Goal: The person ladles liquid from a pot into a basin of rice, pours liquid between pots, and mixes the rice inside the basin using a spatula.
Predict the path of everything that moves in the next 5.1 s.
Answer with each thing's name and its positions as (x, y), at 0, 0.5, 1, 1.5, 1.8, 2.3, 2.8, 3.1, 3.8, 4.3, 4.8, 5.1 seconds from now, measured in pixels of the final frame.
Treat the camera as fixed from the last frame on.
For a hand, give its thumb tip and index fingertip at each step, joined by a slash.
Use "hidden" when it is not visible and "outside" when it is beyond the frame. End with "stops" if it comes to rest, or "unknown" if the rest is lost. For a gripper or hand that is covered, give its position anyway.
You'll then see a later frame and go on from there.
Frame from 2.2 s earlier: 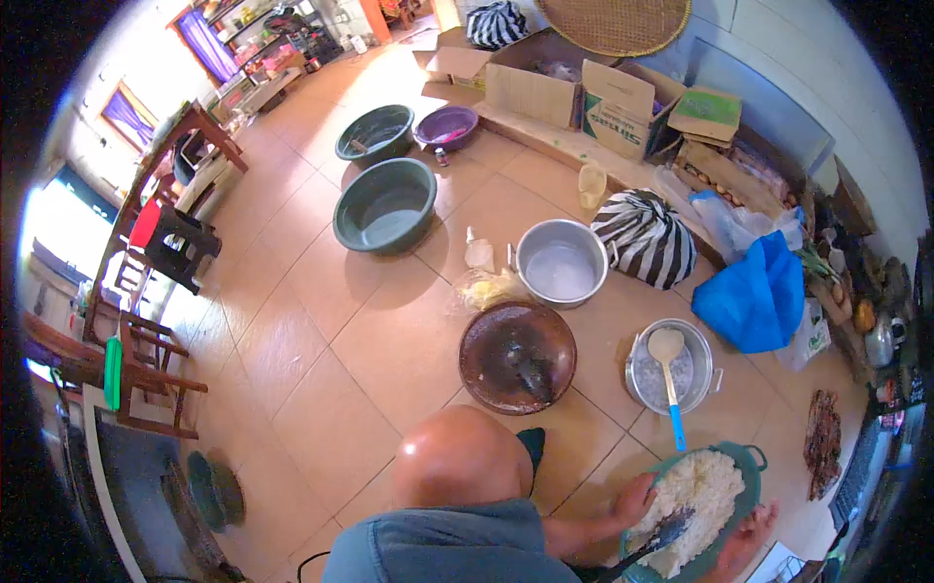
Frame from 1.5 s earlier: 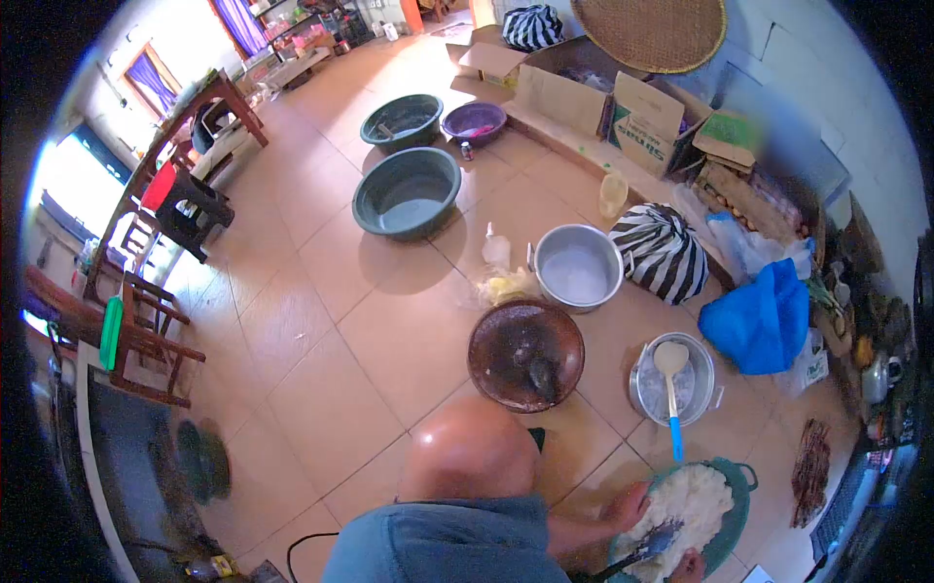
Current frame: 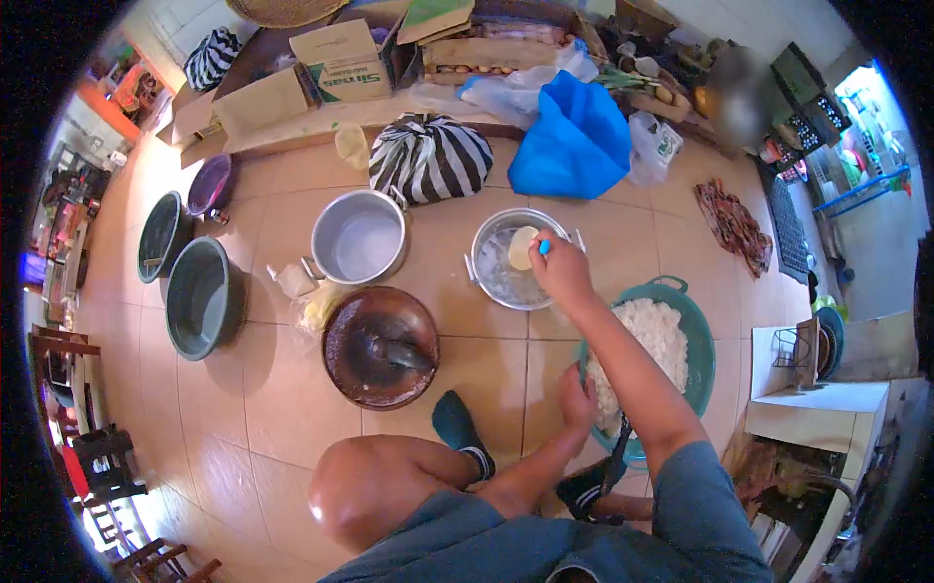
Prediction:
cream ladle with blue handle: (531, 248) (513, 243) (523, 275) (557, 296) (562, 276) (548, 261) (564, 267) (564, 289) (545, 291) (689, 356) (724, 397) (700, 379)
left hand: (589, 379)/(579, 361) (592, 379)/(583, 363) (595, 378)/(584, 364) (591, 380)/(582, 362) (590, 378)/(580, 360) (591, 378)/(580, 360) (591, 379)/(581, 362) (590, 380)/(580, 361) (589, 378)/(578, 360) (580, 377)/(570, 362) (442, 143)/(429, 133) (277, 218)/(263, 213)
right hand: (534, 247)/(539, 244) (511, 245)/(519, 239) (544, 277)/(544, 278) (597, 284)/(587, 297) (590, 262)/(584, 273) (568, 269)/(564, 267) (574, 320)/(570, 301) (582, 330)/(578, 315) (589, 295)/(579, 294) (721, 386)/(713, 374) (713, 431)/(721, 417) (726, 422)/(719, 408)

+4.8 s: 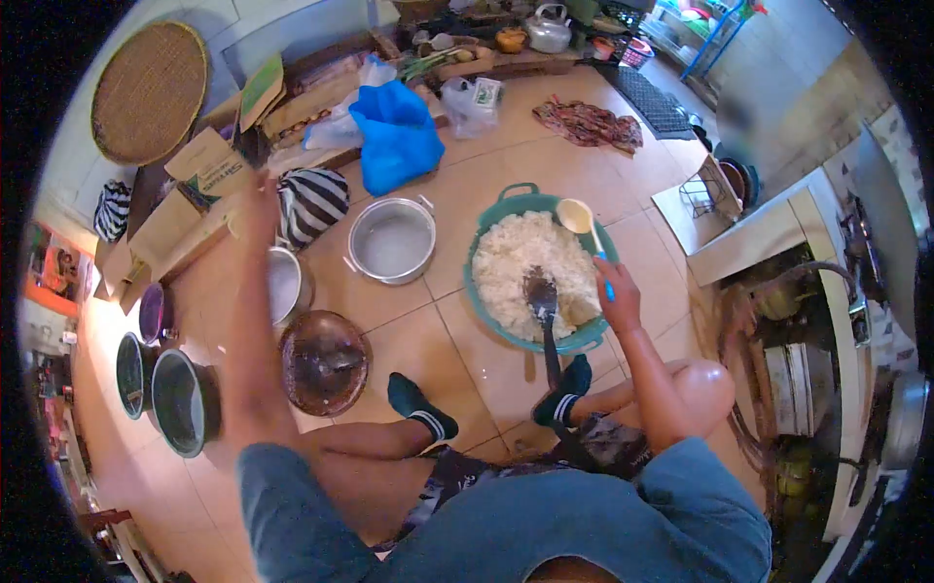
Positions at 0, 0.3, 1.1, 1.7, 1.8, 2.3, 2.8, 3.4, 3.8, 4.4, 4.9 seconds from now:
cream ladle with blue handle: (595, 242) (565, 239) (447, 214) (377, 207) (366, 206) (359, 210) (379, 219) (533, 217) (591, 252) (433, 214) (288, 277)
deep aluminium pot: (283, 286) (283, 286) (277, 287) (280, 251) (286, 243) (327, 214) (342, 210) (353, 206) (365, 203) (335, 216) (277, 268)
left hand: (270, 182)/(263, 181) (203, 293)/(194, 296) (264, 317)/(265, 320) (262, 290)/(258, 291) (267, 281)/(263, 283) (301, 250)/(299, 252) (317, 244)/(310, 246) (337, 241)/(329, 235) (354, 250)/(347, 243) (319, 256)/(309, 254) (272, 302)/(277, 301)
right hand: (604, 274)/(603, 259) (610, 259)/(602, 254) (488, 217)/(485, 214) (422, 210)/(419, 207) (407, 214)/(403, 208) (384, 240)/(375, 224) (407, 203)/(403, 207) (572, 215)/(566, 217) (605, 291)/(606, 277) (492, 215)/(478, 216) (465, 307)/(462, 284)

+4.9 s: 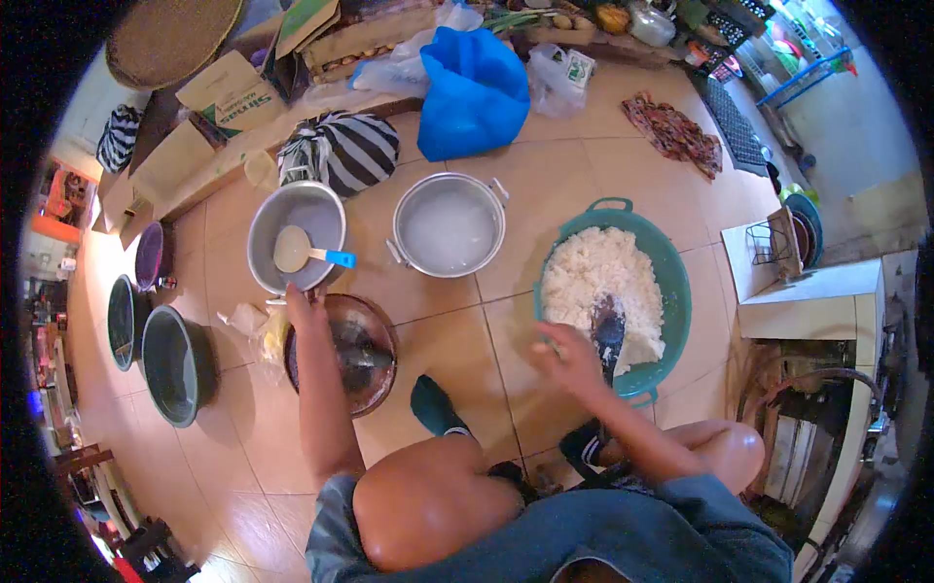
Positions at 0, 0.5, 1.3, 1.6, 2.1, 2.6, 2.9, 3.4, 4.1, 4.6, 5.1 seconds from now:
cream ladle with blue handle: (311, 254) (327, 240) stops
deep aluminium pot: (298, 239) (315, 245) stops
black spatula: (607, 357) (618, 355) (637, 361) (671, 377) (641, 328) (673, 313) (656, 372) (588, 354) (690, 335) (644, 379) (650, 350)
left hand: (288, 282)/(294, 278) (322, 285)/(321, 277) (527, 299)/(509, 284) (549, 316)/(540, 301) (554, 316)/(543, 304) (556, 311)/(546, 306) (548, 308)/(544, 303) (544, 310)/(538, 301) (552, 313)/(544, 302) (549, 309)/(539, 298) (554, 309)/(534, 300)
right hand: (540, 351)/(542, 321) (608, 406)/(621, 368) (633, 368)/(630, 353) (662, 388)/(657, 373) (644, 335)/(635, 331) (665, 329)/(668, 317) (656, 386)/(651, 372) (586, 349)/(584, 338) (687, 346)/(685, 331) (645, 387)/(640, 370) (652, 360)/(647, 351)

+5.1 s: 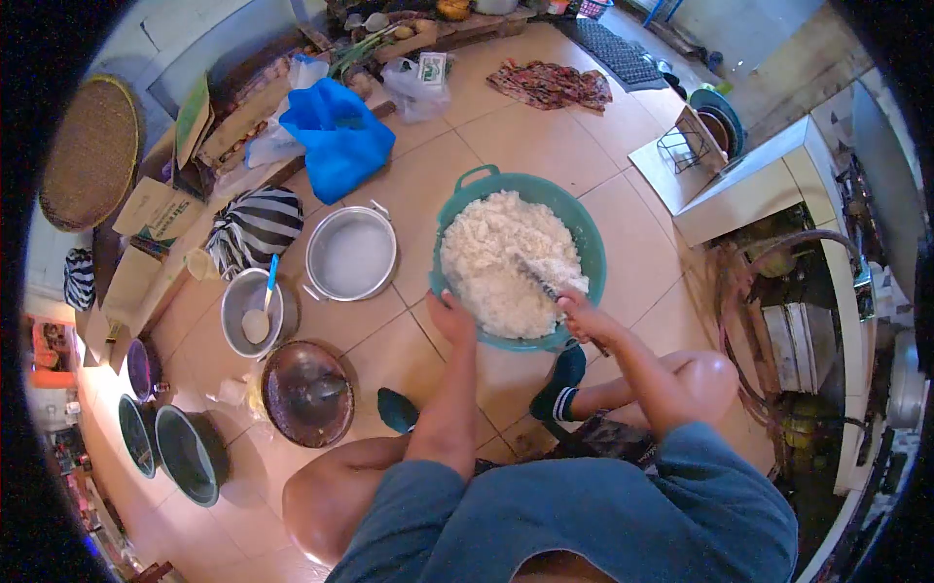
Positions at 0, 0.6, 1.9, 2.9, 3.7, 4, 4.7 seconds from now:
black spatula: (552, 293) (571, 271) (546, 316) (575, 287) (582, 268) (539, 308) (525, 280)
right hand: (561, 301)/(559, 295) (578, 275)/(569, 275) (541, 315)/(544, 313) (587, 303)/(583, 288) (582, 282)/(577, 277) (552, 310)/(549, 302) (540, 302)/(536, 283)

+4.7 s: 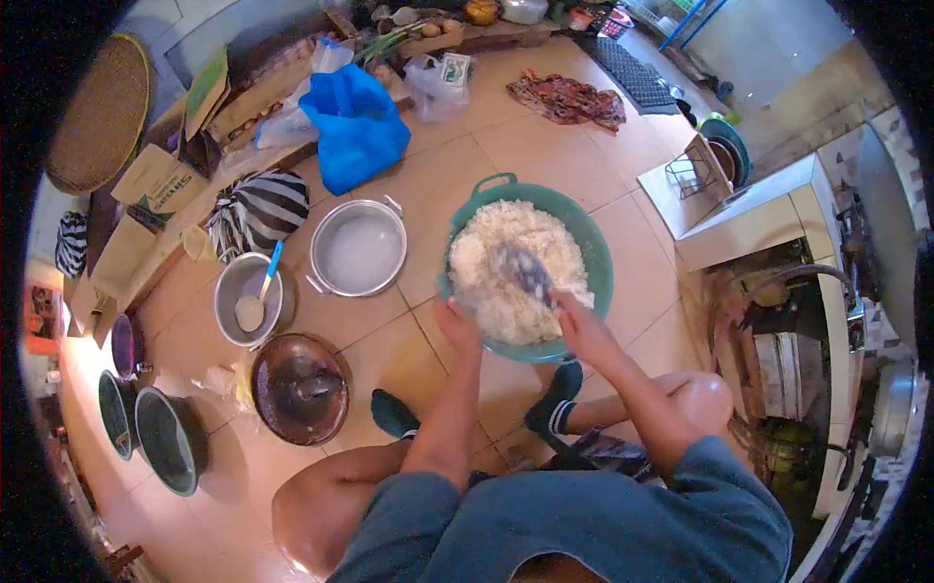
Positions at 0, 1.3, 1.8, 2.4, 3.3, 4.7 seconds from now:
black spatula: (543, 291) (562, 333) (501, 285) (502, 299) (550, 311) (549, 234)
right hand: (556, 315)/(553, 295) (582, 350)/(575, 331) (509, 295)/(511, 284) (497, 302)/(499, 305) (558, 320)/(552, 327) (551, 249)/(550, 237)

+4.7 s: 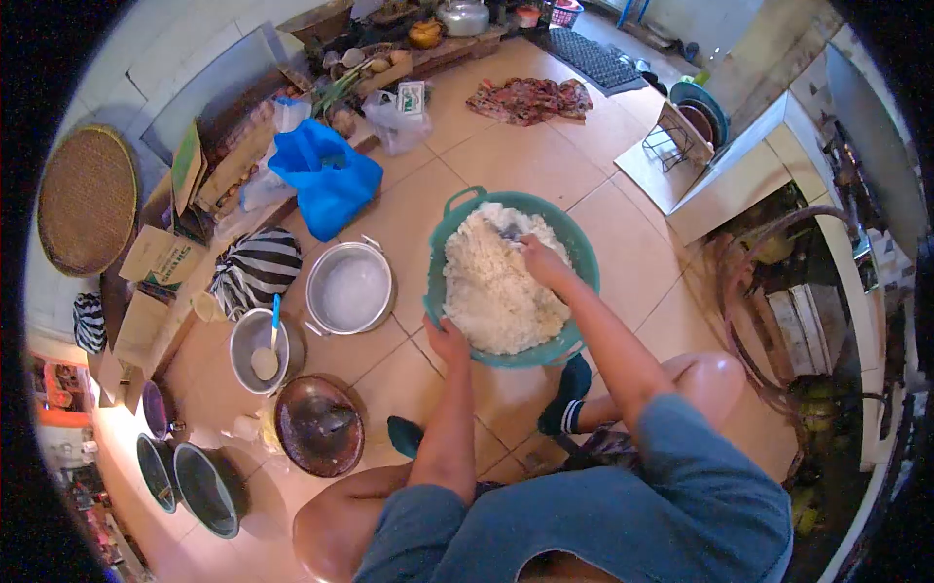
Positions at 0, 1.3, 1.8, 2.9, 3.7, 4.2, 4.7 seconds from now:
black spatula: (518, 240) (563, 286) (512, 288) (557, 310) (551, 340) (573, 267) (552, 350)
green basin of rice: (512, 278) (507, 293) (511, 291) (517, 298) stops
left hand: (443, 318)/(430, 308) (428, 302)/(418, 296) (443, 304)/(435, 289) (443, 338)/(420, 328) (454, 350)/(441, 337) stops
right hand: (522, 254)/(520, 243) (571, 303)/(570, 289) (512, 297)/(512, 291) (559, 312)/(554, 317) (562, 358)/(557, 339) (575, 277)/(573, 268) (567, 357)/(564, 348)

